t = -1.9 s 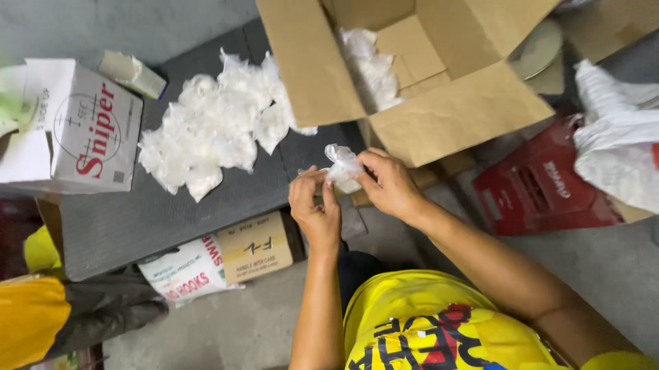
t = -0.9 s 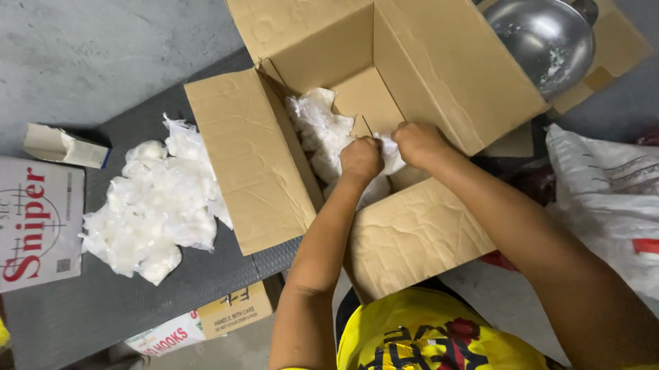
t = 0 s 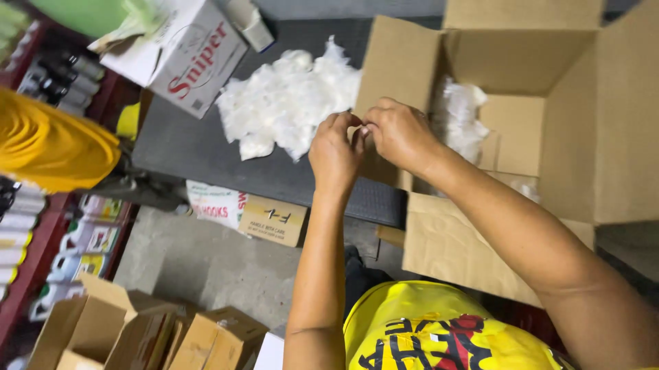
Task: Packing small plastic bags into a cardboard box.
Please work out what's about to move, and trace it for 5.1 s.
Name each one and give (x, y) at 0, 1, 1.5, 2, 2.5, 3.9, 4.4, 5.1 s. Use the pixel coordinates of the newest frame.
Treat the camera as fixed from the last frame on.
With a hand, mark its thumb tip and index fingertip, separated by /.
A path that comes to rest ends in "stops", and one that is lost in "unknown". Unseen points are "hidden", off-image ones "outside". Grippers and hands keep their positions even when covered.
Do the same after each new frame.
small plastic bag of white powder: (256, 146) (259, 150) (256, 149) (257, 135) (465, 157) (502, 172) stops
left hand: (364, 129)/(357, 122) (261, 167)/(245, 143) (246, 160)/(245, 153) (246, 142)/(245, 130) (426, 153)/(435, 140) (468, 155)/(473, 144) (325, 179)/(320, 170) (326, 146)/(328, 129)
right hand: (369, 125)/(368, 124) (265, 150)/(257, 126) (267, 145)/(263, 139) (270, 136)/(264, 124) (488, 160)/(488, 144) (479, 154)/(478, 141) (336, 182)/(325, 165) (337, 129)/(338, 105)

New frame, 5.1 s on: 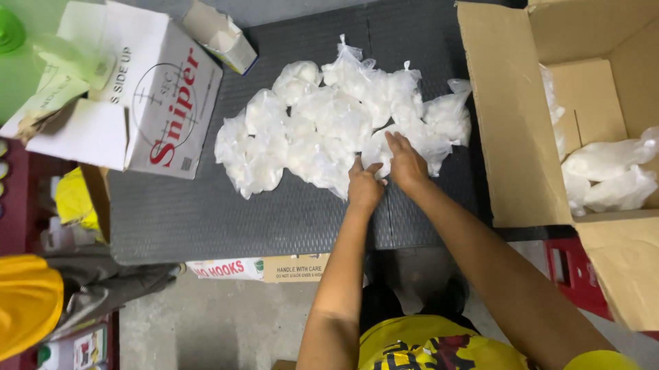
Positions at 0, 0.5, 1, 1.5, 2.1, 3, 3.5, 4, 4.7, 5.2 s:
small plastic bag of white powder: (379, 152) (379, 146) (406, 250) (655, 260) (636, 131) (596, 133) stops
small plastic bag of white powder: (332, 171) (332, 171) (332, 171) (332, 171) (332, 171) (332, 171) (328, 165) (324, 161) (323, 167) (384, 223)
left hand: (385, 183)/(381, 163) (372, 172)/(373, 162) (404, 241)/(404, 237) outside (636, 113)/(629, 110) (626, 137)/(633, 102) (343, 184)/(332, 166) (327, 189)/(324, 178) (335, 199)/(326, 188) (369, 233)/(373, 226)
right hand: (394, 161)/(387, 133) (392, 153)/(387, 148) (428, 240)/(426, 233) outside outside (629, 123)/(623, 109) (348, 180)/(337, 159) (350, 183)/(341, 170) (345, 172)/(344, 172) (406, 227)/(405, 223)

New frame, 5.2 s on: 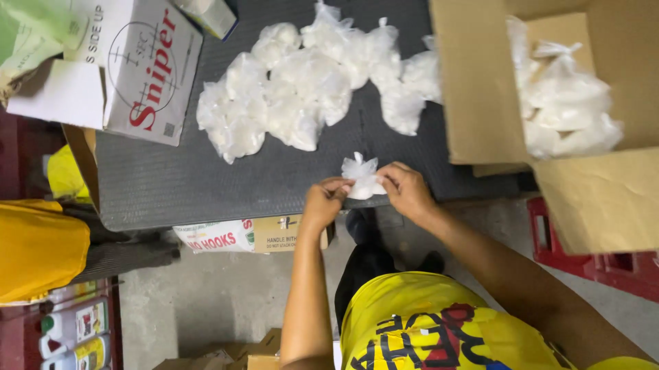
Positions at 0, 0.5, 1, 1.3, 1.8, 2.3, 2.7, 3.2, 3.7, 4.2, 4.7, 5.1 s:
small plastic bag of white powder: (361, 178) (556, 190) outside (597, 54) (575, 66) (586, 44) stops
small plastic bag of white powder: (295, 124) (295, 124) (295, 124) (295, 124) (295, 124) (295, 124) (302, 126) (312, 127) (319, 157) (320, 148) (373, 183) (518, 197)
left hand: (349, 188)/(352, 182) (512, 186)/(521, 177) (644, 52)/(641, 49) (575, 55)/(569, 55) (563, 63)/(562, 41) (640, 57)/(639, 22) (358, 129)/(340, 97) (330, 155)/(315, 129) (315, 188)/(314, 175) (308, 162)/(307, 138) (360, 182)/(364, 175) (518, 199)/(529, 187)
right hand: (381, 179)/(380, 176) (596, 202)/(594, 195) outside (643, 41)/(640, 38) (608, 51)/(596, 45) (638, 52)/(647, 34) (361, 122)/(344, 106) (329, 122)/(308, 103) (328, 168)/(326, 166) (329, 149)/(309, 133) (393, 172)/(384, 164) (570, 196)/(558, 177)

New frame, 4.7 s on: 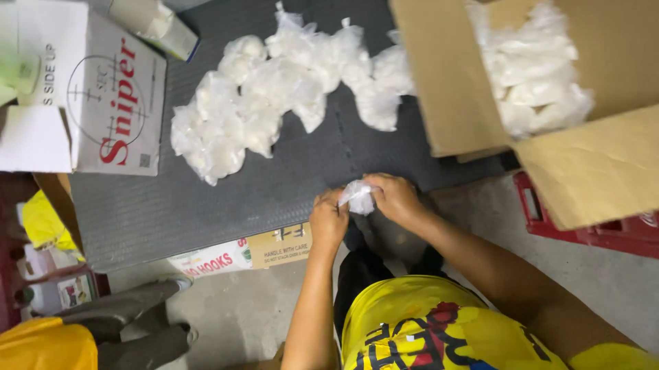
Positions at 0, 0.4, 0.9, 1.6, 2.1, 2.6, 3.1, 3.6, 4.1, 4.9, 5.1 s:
small plastic bag of white powder: (358, 196) (500, 210) (616, 63) (531, 32) outside stops
small plastic bag of white powder: (262, 133) (262, 133) (262, 133) (262, 133) (262, 133) (262, 133) (262, 133) (247, 132) (277, 154) (529, 127) (623, 33)
left hand: (345, 199)/(348, 191) (490, 214)/(499, 202) (603, 70)/(603, 50) (520, 24)/(514, 16) (542, 19)/outside (393, 140)/(380, 116) (275, 200)/(261, 190) (279, 151)/(262, 141) (269, 165)/(264, 154) (504, 135)/(508, 105) (583, 31)/(589, 5)
right hand: (375, 185)/(367, 178) (538, 204)/(525, 187) outside/(647, 46) (558, 8)/(551, 6) (556, 11)/outside (407, 126)/(390, 112) (284, 186)/(265, 172) (262, 124)/(250, 106) (285, 143)/(285, 139) (544, 108)/(543, 96) (641, 13)/(640, 0)

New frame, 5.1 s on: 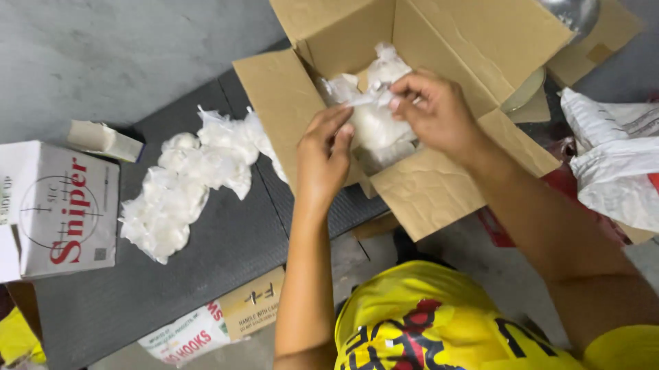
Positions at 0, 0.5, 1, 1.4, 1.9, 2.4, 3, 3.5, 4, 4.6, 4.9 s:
small plastic bag of white powder: (377, 123) (394, 114) (395, 126) (396, 136) (396, 136) (396, 136) (396, 136) hidden hidden hidden hidden
small plastic bag of white powder: (290, 172) (290, 172) (290, 172) (290, 172) (290, 172) (312, 178) (302, 221) (331, 264) (422, 140) (408, 153) (408, 153)
left hand: (348, 127)/(349, 110) (381, 116)/(379, 116) (381, 114)/(378, 96) (298, 190)/(285, 164) (258, 229)/(247, 209) (297, 175)/(300, 157) (287, 230)/(289, 222) (298, 275)/(303, 266) (399, 144)/(400, 134) (410, 144)/(405, 130) (393, 159)/(391, 145)
right hand: (393, 106)/(390, 98) (406, 101)/(403, 98) (386, 111)/(381, 103) (306, 177)/(294, 160) (285, 223)/(281, 193) (308, 197)/(320, 182) (319, 221)/(319, 217) (351, 264)/(347, 254) (458, 135)/(453, 124) (435, 127)/(430, 121) (407, 159)/(403, 146)

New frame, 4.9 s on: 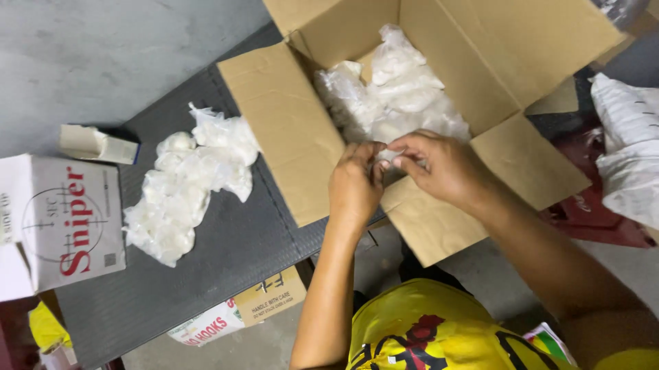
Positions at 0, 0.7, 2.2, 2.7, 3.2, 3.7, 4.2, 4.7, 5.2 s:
small plastic bag of white powder: (281, 136) (281, 136) (310, 213) (270, 308) (351, 187) (378, 107) hidden hidden hidden
left hand: (383, 163)/(380, 147) (256, 273)/(252, 260) (305, 215)/(306, 206) (273, 296)/(271, 292) (336, 173)/(334, 163) (368, 99)/(363, 90) (356, 141)/(350, 120) (198, 306)/(179, 291) (172, 296)/(152, 289)
right hand: (398, 162)/(393, 147) (273, 277)/(269, 256) (326, 212)/(323, 207) (301, 296)/(299, 289) (371, 174)/(373, 162) (385, 100)/(386, 93) (365, 139)/(356, 130) (212, 292)/(196, 285) (180, 291)/(168, 282)

